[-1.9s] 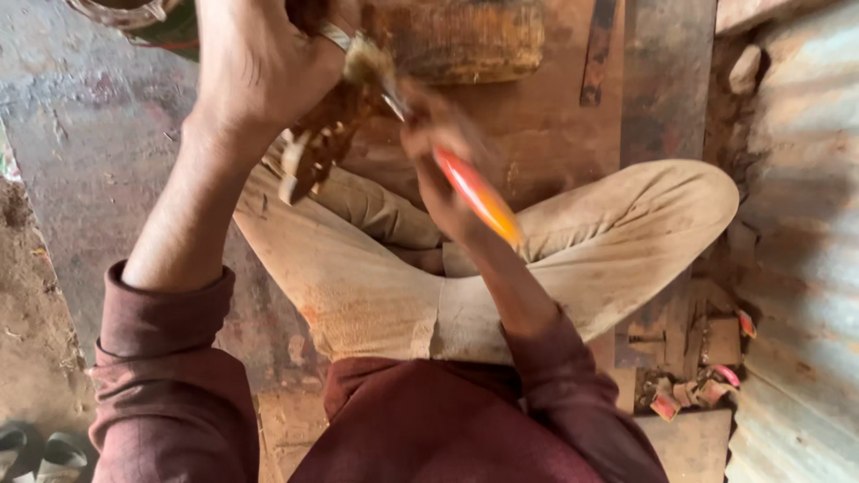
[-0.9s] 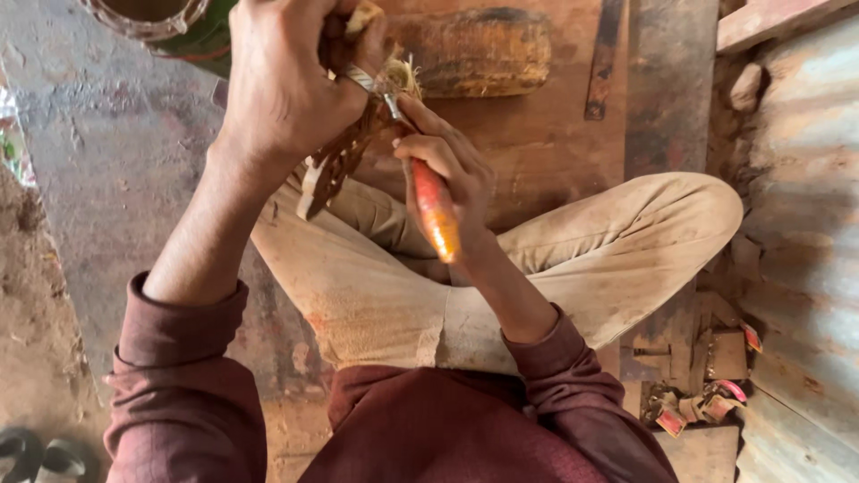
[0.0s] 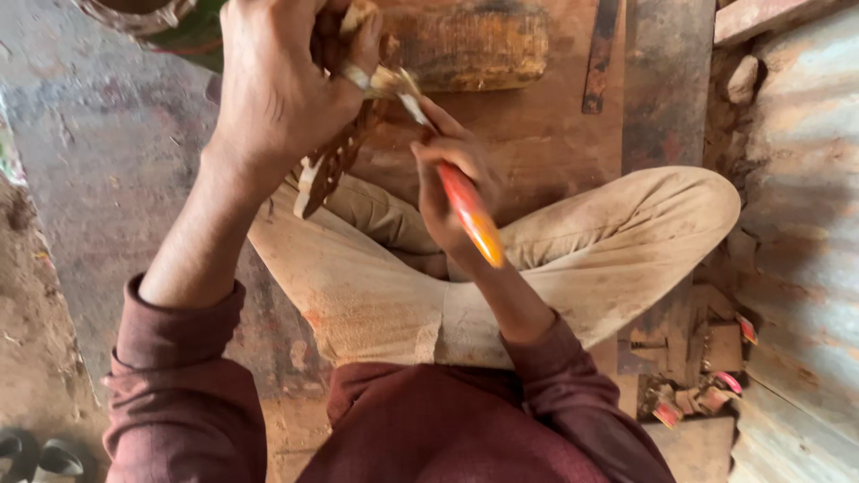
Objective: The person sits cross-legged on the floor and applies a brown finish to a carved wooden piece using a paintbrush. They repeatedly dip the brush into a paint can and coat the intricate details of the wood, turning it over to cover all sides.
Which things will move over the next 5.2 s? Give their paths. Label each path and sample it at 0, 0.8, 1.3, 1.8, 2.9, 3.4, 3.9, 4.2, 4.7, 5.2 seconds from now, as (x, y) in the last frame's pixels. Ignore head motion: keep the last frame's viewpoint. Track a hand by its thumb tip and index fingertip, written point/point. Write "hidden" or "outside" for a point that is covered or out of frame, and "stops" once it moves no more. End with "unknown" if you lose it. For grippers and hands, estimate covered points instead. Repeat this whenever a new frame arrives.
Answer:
carved wooden leaf ornament: (341, 131) (311, 136) (344, 139) (326, 147) hidden hidden (360, 117) (363, 129) (315, 122) (288, 132)
paintbrush with red-orange handle: (443, 158) (524, 215) (465, 231) (518, 196) (511, 173) (521, 168) (521, 168) (524, 175) (371, 28) outside
left hand: (365, 23)/(339, 22) (303, 246)/(324, 232) (316, 297)/(308, 276) (305, 271)/(311, 262) unknown
right hand: (415, 145)/(422, 149) (504, 209)/(531, 203) (422, 226)/(438, 219) (500, 191)/(516, 191) (494, 167)/(506, 162) (505, 161)/(516, 158) (506, 160)/(514, 159) (509, 167)/(520, 165) (347, 32)/(358, 30) outside

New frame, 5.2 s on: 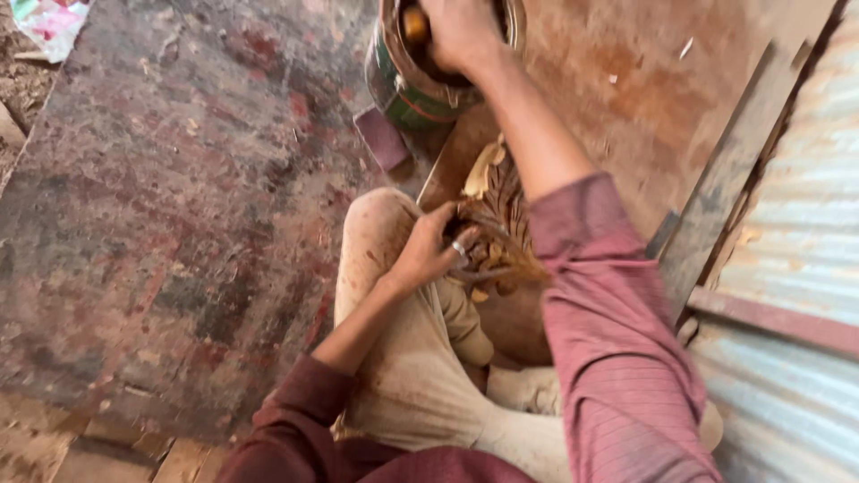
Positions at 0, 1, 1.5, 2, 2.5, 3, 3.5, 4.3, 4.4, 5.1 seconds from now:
carved wooden leaf ornament: (499, 221) (524, 219) (523, 228) (556, 199) (540, 175) (585, 188) (575, 210) (541, 220) (561, 240) (719, 300)
paintbrush with red-orange handle: (416, 27) (617, 140) (699, 311) (699, 320) (705, 317) (701, 320) (693, 318) (664, 317) (665, 316) (681, 348)
left hand: (475, 231)/(469, 208) (488, 232)/(474, 213) (476, 239)/(486, 200) (554, 159)/(558, 141) (542, 181)/(510, 148) (563, 212)/(559, 222) (535, 268)/(536, 242) (496, 265)/(497, 240) (502, 270)/(506, 252) (682, 287)/(691, 279)
right hand: (442, 42)/(437, 21) (642, 153)/(631, 150) (722, 320)/(712, 313) (715, 336)/(706, 329) (722, 332)/(709, 323) (717, 334)/(703, 325) (713, 330)/(702, 319) (677, 320)/(676, 315) (678, 323)/(677, 319) (695, 353)/(689, 353)

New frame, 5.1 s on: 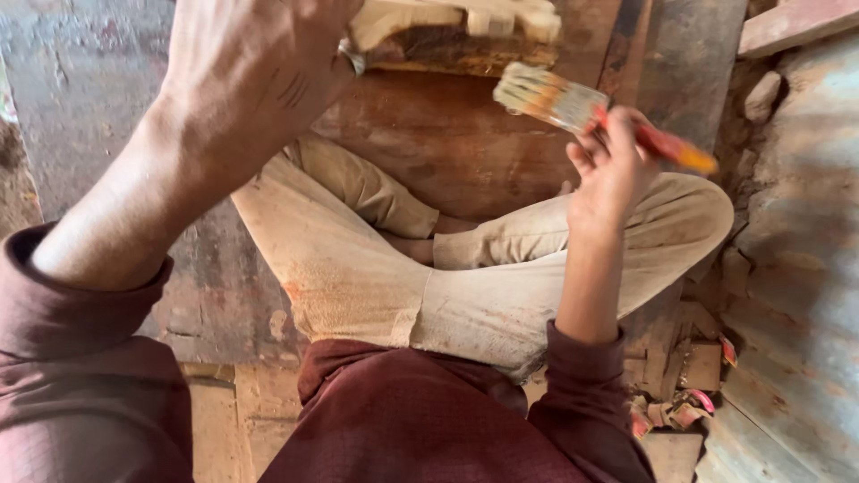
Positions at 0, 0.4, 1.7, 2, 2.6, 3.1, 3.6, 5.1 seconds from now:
carved wooden leaf ornament: (436, 16) outside outside outside outside outside outside (305, 24)
paintbrush with red-orange handle: (601, 118) (617, 142) (509, 89) (497, 106) (516, 111) (592, 98) (589, 85) (397, 136)
left hand: (343, 33)/(329, 15) (385, 1)/outside outside outside (363, 5)/outside (358, 6)/outside outside (207, 99)/(195, 88)
right hand: (620, 114)/(619, 120) (609, 163)/(641, 171) (507, 101)/(516, 98) (481, 110)/(490, 110) (480, 126)/(489, 124) (538, 103)/(550, 98) (545, 82)/(558, 71) (386, 140)/(394, 144)

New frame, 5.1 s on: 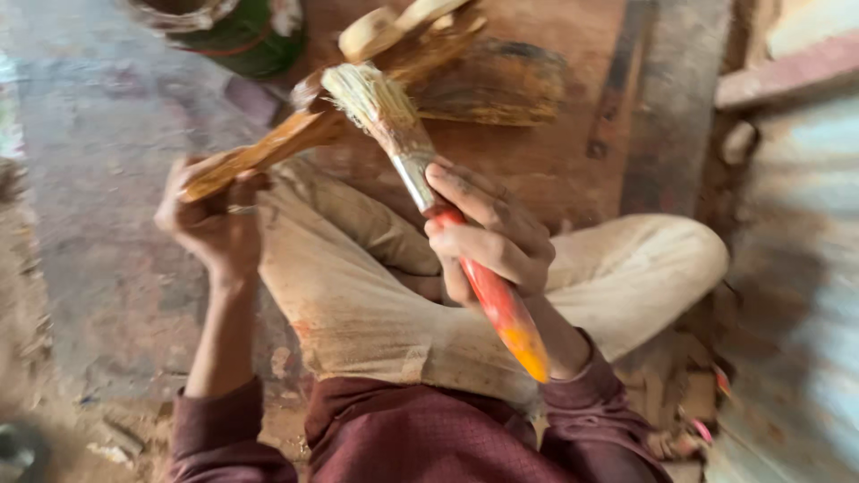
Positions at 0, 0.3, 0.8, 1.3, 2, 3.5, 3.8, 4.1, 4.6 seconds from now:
carved wooden leaf ornament: (342, 91) (344, 90) (350, 119) (395, 133) (396, 124) (423, 132) (362, 120) (340, 132) (341, 164)
paintbrush with red-orange handle: (440, 217) (429, 255) (469, 280) (493, 270) (592, 336) (732, 348) (562, 262) (511, 236) (352, 250)
left hand: (247, 163)/(234, 151) (249, 177)/(239, 172) (261, 182)/(244, 167) (298, 181)/(273, 171) (297, 177)/(273, 167) (331, 183)/(322, 168) (264, 179)/(245, 170) (253, 203)/(251, 190) (271, 218)/(272, 204)
right hand: (429, 219)/(439, 227) (430, 263)/(443, 270) (475, 299)/(481, 292) (506, 293)/(523, 309) (563, 340)/(577, 368) (695, 343)/(714, 373) (517, 254)/(538, 277) (479, 243)/(503, 255) (329, 245)/(338, 263)

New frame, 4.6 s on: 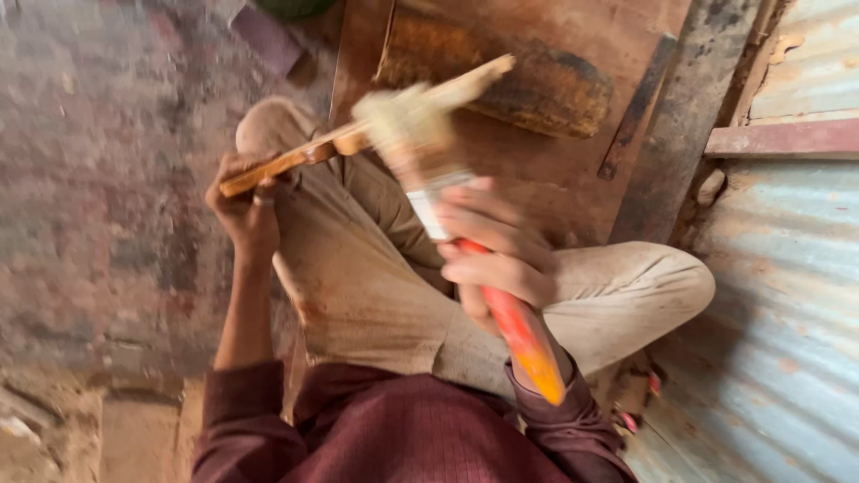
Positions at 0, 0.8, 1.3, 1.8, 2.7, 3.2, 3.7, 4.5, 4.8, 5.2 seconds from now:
carved wooden leaf ornament: (360, 131) (389, 124) (358, 102) (343, 91) (356, 90) (339, 82) (331, 78) (329, 61) (319, 58) (329, 61)
paintbrush with red-orange handle: (463, 241) (629, 212) (606, 143) (621, 139) (629, 138) (586, 97) (584, 92) (559, 77) (555, 82) (574, 105)
left hand: (272, 179)/(268, 161) (282, 177)/(279, 159) (267, 172)/(259, 152) (252, 163)/(244, 149) (254, 164)/(245, 149) (250, 160)/(240, 142) (242, 152)/(238, 142) (239, 152)/(235, 140) (230, 144)/(229, 137) (234, 142)/(239, 134)
right hand: (433, 233)/(446, 253) (598, 232)/(611, 247) (579, 154)/(592, 164) (580, 132)/(594, 137) (604, 136)/(619, 142) (579, 97)/(581, 93) (577, 85)/(575, 88) (563, 79)/(563, 79) (561, 85)/(566, 85) (570, 94)/(577, 96)

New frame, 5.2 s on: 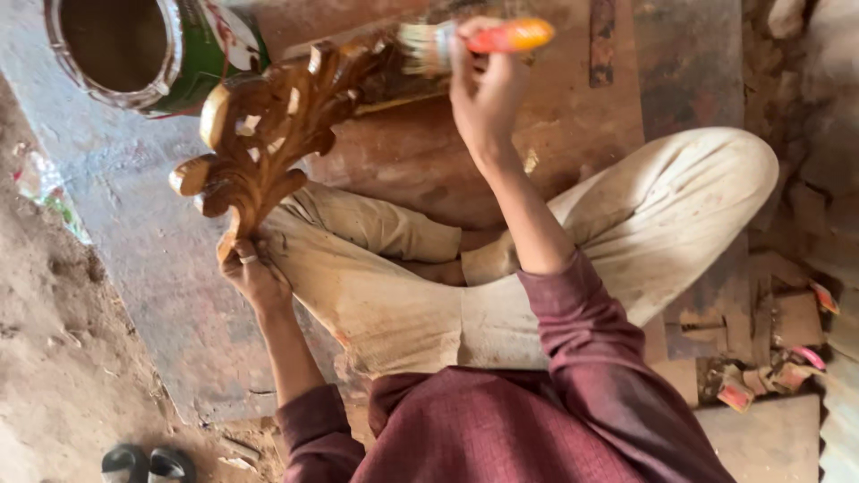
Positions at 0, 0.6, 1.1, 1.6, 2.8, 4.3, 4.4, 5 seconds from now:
carved wooden leaf ornament: (275, 127) (257, 121) (248, 118) (259, 105) (235, 97) (260, 139) stops
paintbrush with red-orange handle: (470, 42) (435, 77) (443, 85) (549, 157) (531, 182) (435, 99) (464, 90) (406, 94)
left hand: (232, 231)/(236, 223) (230, 229)/(235, 225) (217, 232)/(226, 229) (204, 220)/(195, 217) (168, 194)/(176, 208) (215, 242)/(211, 243) (215, 245)/(209, 245) (246, 253)/(260, 263)
right hand: (457, 34)/(465, 30) (424, 70)/(433, 67) (432, 86)/(441, 80) (541, 158)/(566, 141) (517, 181)/(543, 172) (429, 103)/(434, 96) (443, 91)/(452, 82) (396, 97)/(399, 95)

